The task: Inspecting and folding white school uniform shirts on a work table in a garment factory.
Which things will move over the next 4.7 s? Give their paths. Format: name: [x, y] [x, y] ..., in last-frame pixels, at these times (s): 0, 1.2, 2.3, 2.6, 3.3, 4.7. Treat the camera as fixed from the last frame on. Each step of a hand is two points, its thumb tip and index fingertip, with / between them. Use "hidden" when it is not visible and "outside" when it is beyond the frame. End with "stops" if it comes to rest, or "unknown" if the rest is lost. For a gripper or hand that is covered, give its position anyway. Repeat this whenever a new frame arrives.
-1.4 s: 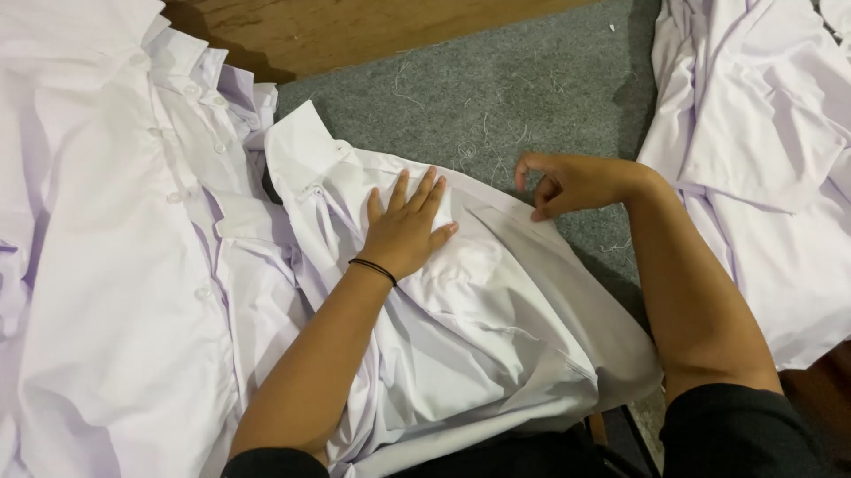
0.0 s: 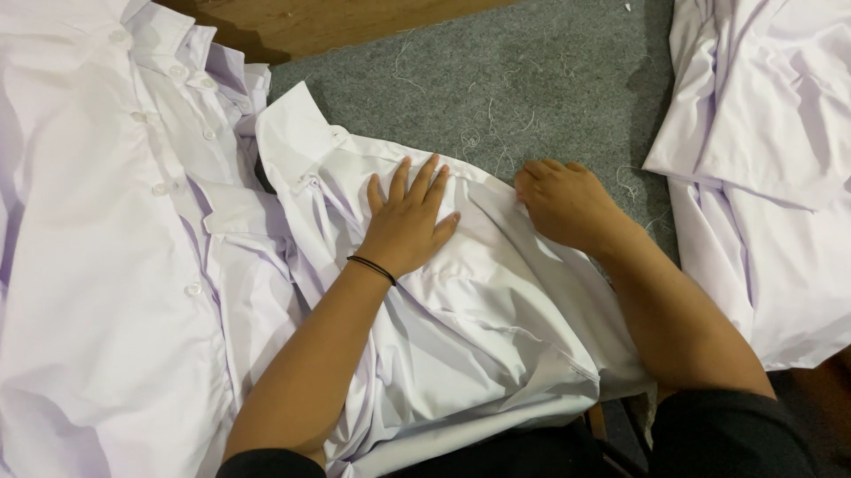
white collared uniform shirt: [452, 292] [452, 293] [443, 296] [431, 294] [435, 293] [445, 274]
left hand: [455, 217]/[444, 172] [453, 215]/[440, 168] [450, 192]/[448, 186] [378, 174]/[378, 163] [387, 184]/[390, 174] [362, 148]/[367, 128]
right hand: [530, 197]/[530, 195] [530, 194]/[535, 193] [474, 205]/[469, 193] [495, 215]/[492, 200] [502, 198]/[494, 179] [555, 147]/[553, 139]

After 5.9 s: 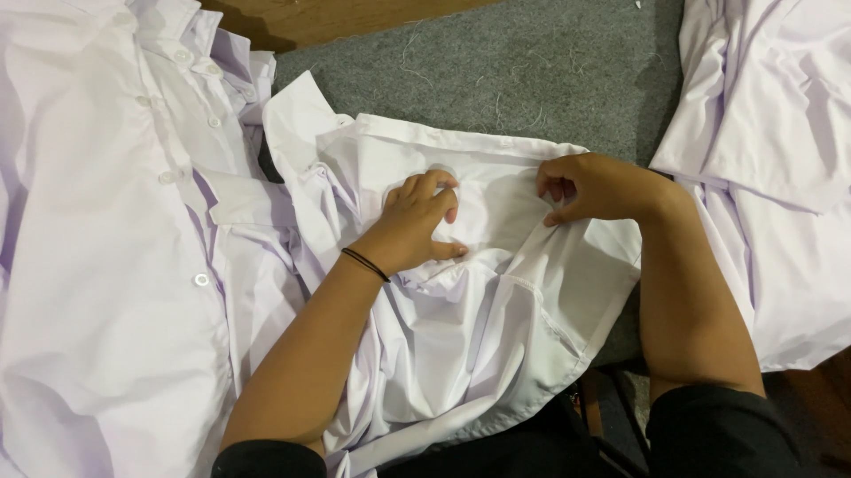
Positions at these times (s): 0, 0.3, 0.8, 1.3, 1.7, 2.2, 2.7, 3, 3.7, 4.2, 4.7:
white collared uniform shirt: [459, 279] [456, 279] [450, 280] [462, 258] [462, 261] [467, 261] [472, 258] [471, 256] [461, 252] stops
left hand: [460, 251]/[445, 224] [455, 246]/[448, 218] [365, 191]/[357, 198] [367, 175]/[365, 146] [438, 216]/[429, 199] [423, 212]/[442, 185] [462, 206]/[458, 203] [452, 187]/[449, 193] [445, 176]/[432, 141] [420, 172]/[416, 173] [409, 166]/[408, 169]
right hand: [548, 230]/[554, 205] [544, 205]/[551, 199] [513, 170]/[517, 153] [623, 123]/[627, 119] [493, 197]/[497, 173] [486, 205]/[512, 213] [479, 206]/[496, 208] [474, 192]/[489, 200] [458, 199]/[465, 196] [482, 172]/[487, 179] [456, 204]/[465, 197]

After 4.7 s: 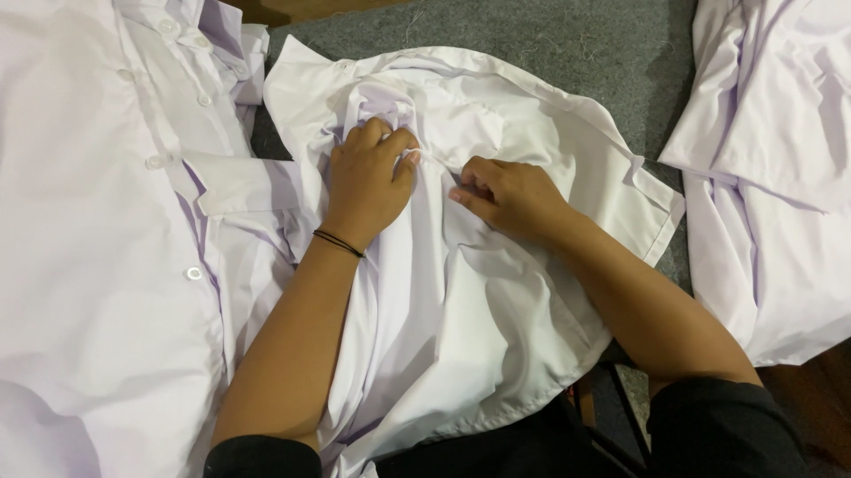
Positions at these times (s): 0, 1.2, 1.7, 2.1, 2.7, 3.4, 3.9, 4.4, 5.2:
left hand: [414, 153]/[412, 156] [467, 196]/[460, 196] [449, 188]/[443, 197] [441, 183]/[439, 193] [489, 244]/[489, 231] [473, 215]/[461, 216] [470, 216]/[457, 216] [506, 251]/[506, 241] [509, 306]/[528, 286]
right hand: [462, 195]/[471, 187] [475, 212]/[508, 221] [503, 233]/[529, 235] [508, 238]/[527, 241] [517, 274]/[541, 265] [517, 277]/[539, 275] [544, 316]/[555, 307] [509, 187]/[508, 175] [543, 143]/[545, 136]

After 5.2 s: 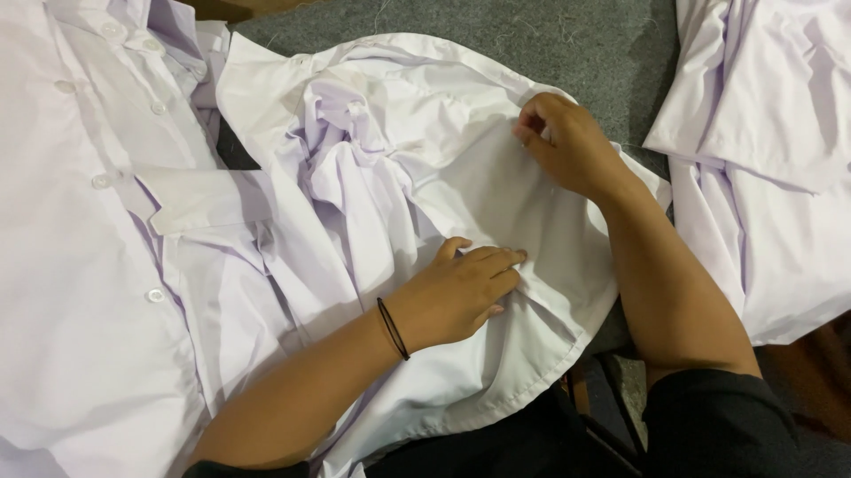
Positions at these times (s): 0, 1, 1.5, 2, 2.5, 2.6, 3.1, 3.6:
white collared uniform shirt: [439, 232] [435, 231] [431, 230] [435, 230] [435, 231] [437, 230] [464, 242] [470, 254]
left hand: [495, 308]/[514, 286] [488, 314]/[512, 302] [488, 317]/[511, 300] [487, 315]/[516, 297] [477, 314]/[514, 295] [495, 309]/[507, 280] [314, 149]/[250, 102] [357, 167]/[309, 117]
right hand: [524, 136]/[526, 128] [494, 245]/[503, 227] [530, 153]/[525, 141] [595, 70]/[583, 66] [562, 92]/[553, 83] [567, 92]/[559, 83] [682, 45]/[672, 52] [693, 30]/[691, 59]

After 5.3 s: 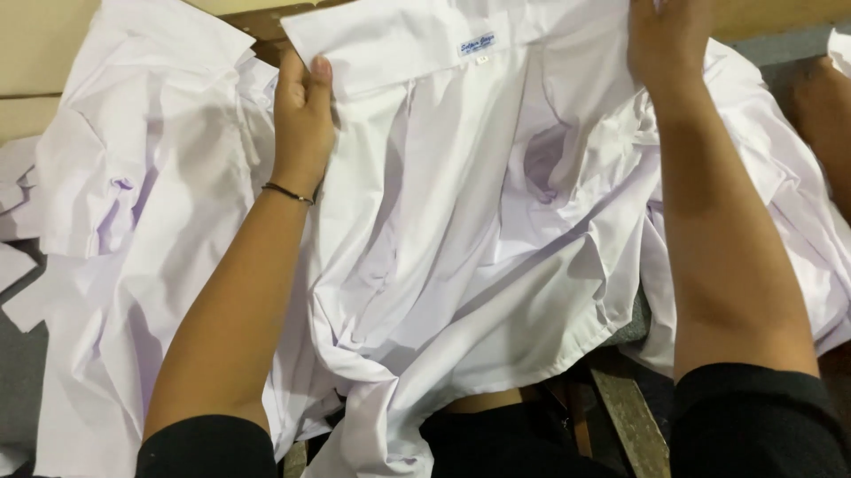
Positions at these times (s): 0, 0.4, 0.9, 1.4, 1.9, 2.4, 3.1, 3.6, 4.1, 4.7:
white collared uniform shirt: [479, 226] [461, 247] [458, 239] [451, 234] [447, 229] [453, 233] [454, 233] [454, 232] [456, 231] [451, 236]
left hand: [320, 59]/[324, 45] [297, 83]/[304, 68] [354, 152]/[350, 160] [355, 164]/[348, 157] [348, 162]/[344, 159] [368, 178]/[359, 169] [362, 173]/[353, 162] [362, 172]/[352, 165] [352, 164]/[342, 160] [353, 169]/[354, 167]
right hand: outside [397, 137]/[397, 128] [364, 174]/[368, 158] [367, 166]/[365, 168] [371, 162]/[373, 168] [374, 162]/[374, 166] [373, 170]/[375, 169] [377, 168]/[378, 169] [384, 155]/[386, 159] [450, 94]/[451, 91]

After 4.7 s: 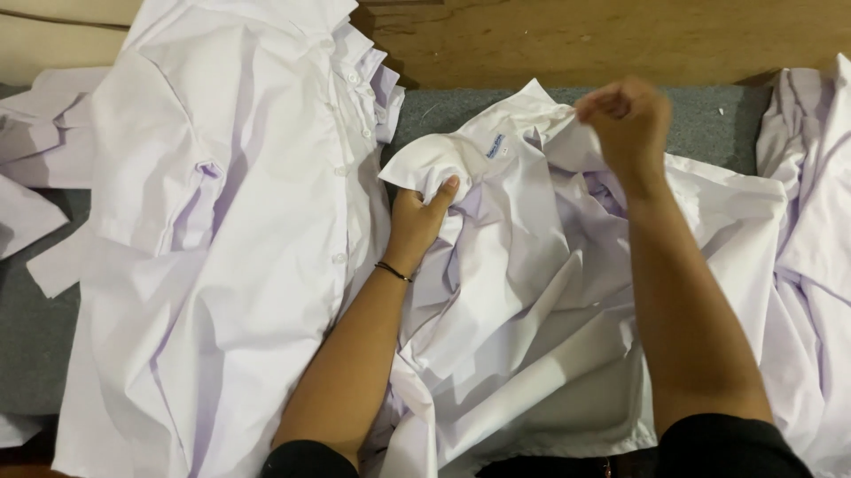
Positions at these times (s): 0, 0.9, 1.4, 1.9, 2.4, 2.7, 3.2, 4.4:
white collared uniform shirt: [558, 279] [567, 296] [602, 273] [581, 279] [570, 280] [572, 281] [567, 276] [570, 271]
left hand: [455, 180]/[450, 175] [475, 228]/[468, 202] [537, 304]/[531, 199] [451, 244]/[476, 232] [398, 207]/[420, 185] [465, 242]/[476, 200] [472, 235]/[452, 202] [406, 272]/[444, 219]
right hand: [581, 108]/[586, 106] [542, 110]/[547, 122] [666, 31]/[679, 52] [541, 167]/[551, 142] [532, 225]/[535, 215] [490, 229]/[490, 213] [488, 221]/[488, 223] [629, 142]/[626, 139]

